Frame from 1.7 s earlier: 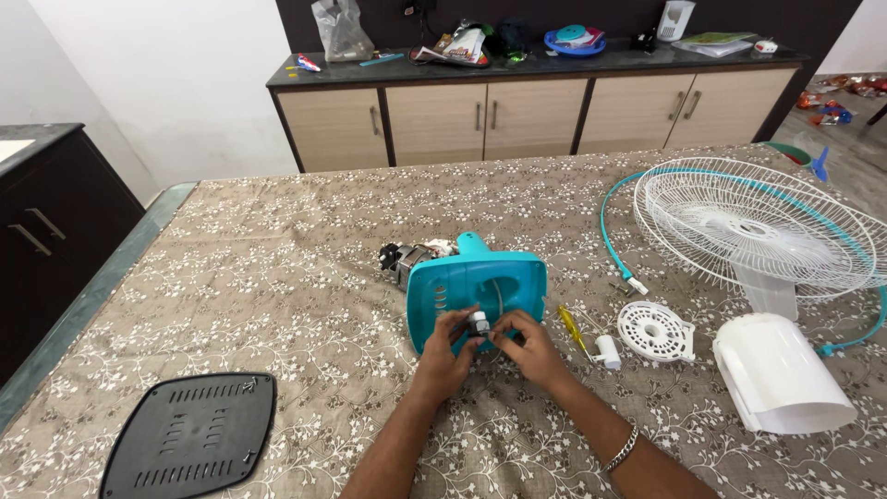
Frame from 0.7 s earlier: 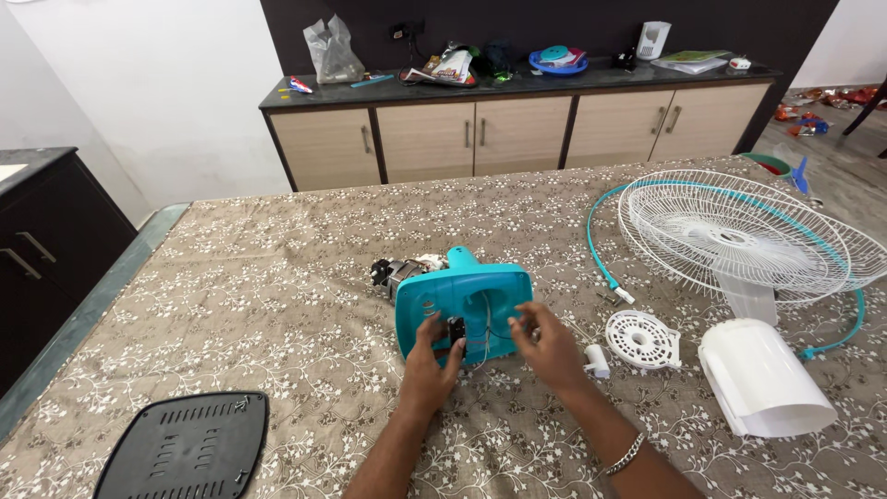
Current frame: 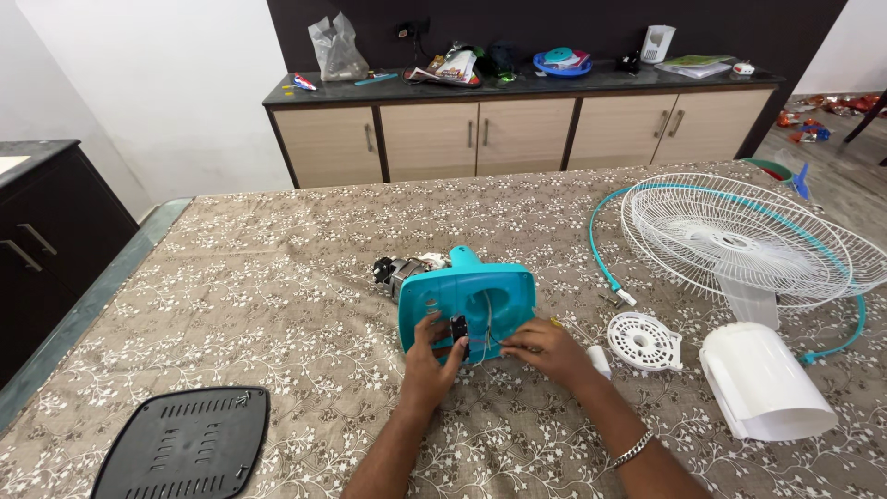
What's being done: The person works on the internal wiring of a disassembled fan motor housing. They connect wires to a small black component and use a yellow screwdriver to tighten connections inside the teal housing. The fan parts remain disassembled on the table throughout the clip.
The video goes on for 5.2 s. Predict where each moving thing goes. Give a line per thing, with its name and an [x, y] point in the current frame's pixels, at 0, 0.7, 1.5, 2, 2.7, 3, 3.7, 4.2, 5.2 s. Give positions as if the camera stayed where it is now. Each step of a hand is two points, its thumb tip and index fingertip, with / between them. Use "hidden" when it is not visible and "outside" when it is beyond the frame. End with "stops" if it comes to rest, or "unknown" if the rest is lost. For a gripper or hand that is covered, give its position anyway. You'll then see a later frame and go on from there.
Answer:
right hand: [505, 355]/[504, 344] [489, 371]/[486, 362] [480, 370]/[481, 362] [501, 347]/[498, 343] [491, 377]/[506, 351] [480, 379]/[481, 360] [488, 358]/[483, 342] stops

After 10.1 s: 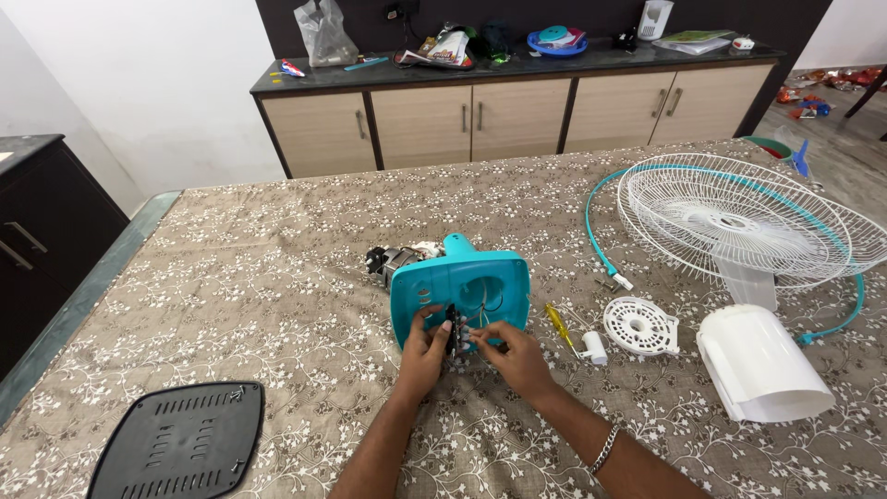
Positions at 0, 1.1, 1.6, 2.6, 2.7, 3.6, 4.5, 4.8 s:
right hand: [478, 342]/[483, 340] [477, 341]/[487, 345] [478, 337]/[478, 329] [480, 332]/[476, 326] [480, 331]/[475, 327] [484, 325]/[480, 323] [479, 333]/[474, 331] [478, 333]/[475, 332]

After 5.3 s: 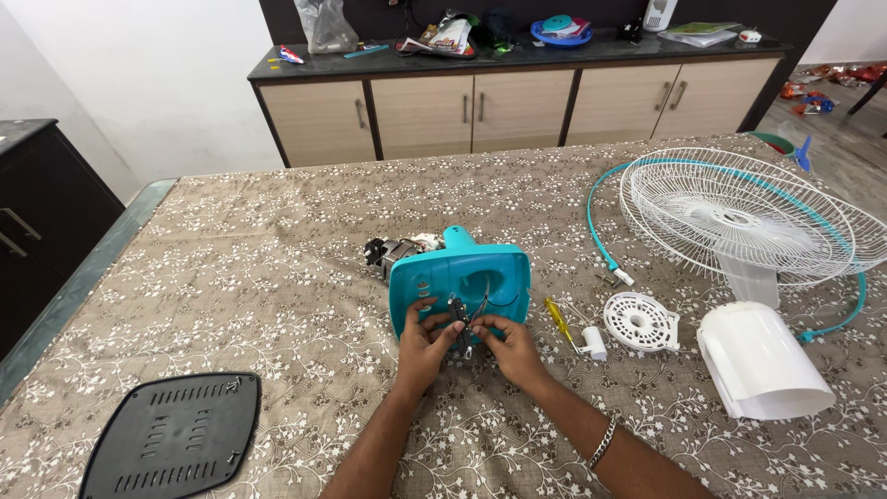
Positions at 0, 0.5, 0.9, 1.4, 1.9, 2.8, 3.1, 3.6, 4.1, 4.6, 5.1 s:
left hand: [458, 326]/[435, 301] [458, 326]/[435, 301] [455, 324]/[434, 302] [457, 324]/[436, 301] [456, 325]/[437, 302] [454, 322]/[439, 303] [454, 323]/[442, 303] [453, 321]/[442, 303] [454, 323]/[448, 309] [459, 335]/[462, 326] [466, 345]/[466, 333]

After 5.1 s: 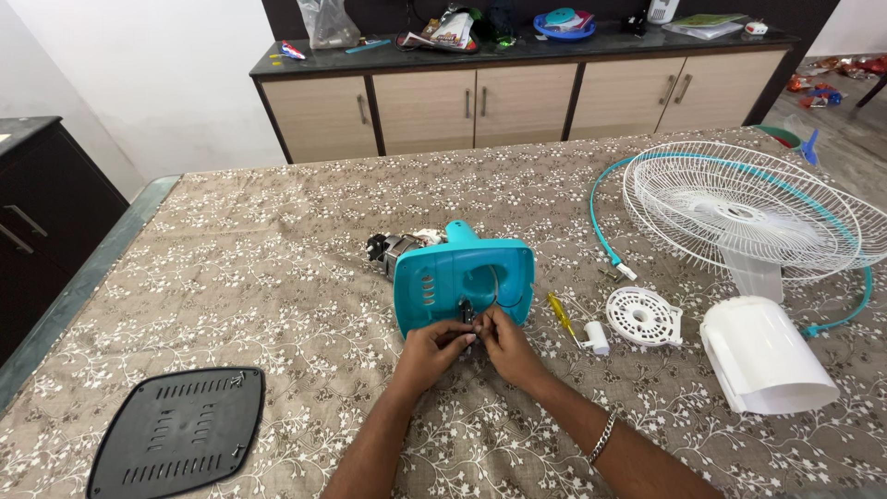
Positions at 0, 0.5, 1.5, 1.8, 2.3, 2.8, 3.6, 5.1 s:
left hand: [469, 340]/[469, 328] [463, 332]/[460, 324] [466, 329]/[466, 322] [455, 323]/[449, 305] [462, 326]/[442, 294] [463, 325]/[449, 302] [464, 324]/[456, 300] [467, 324]/[464, 306]

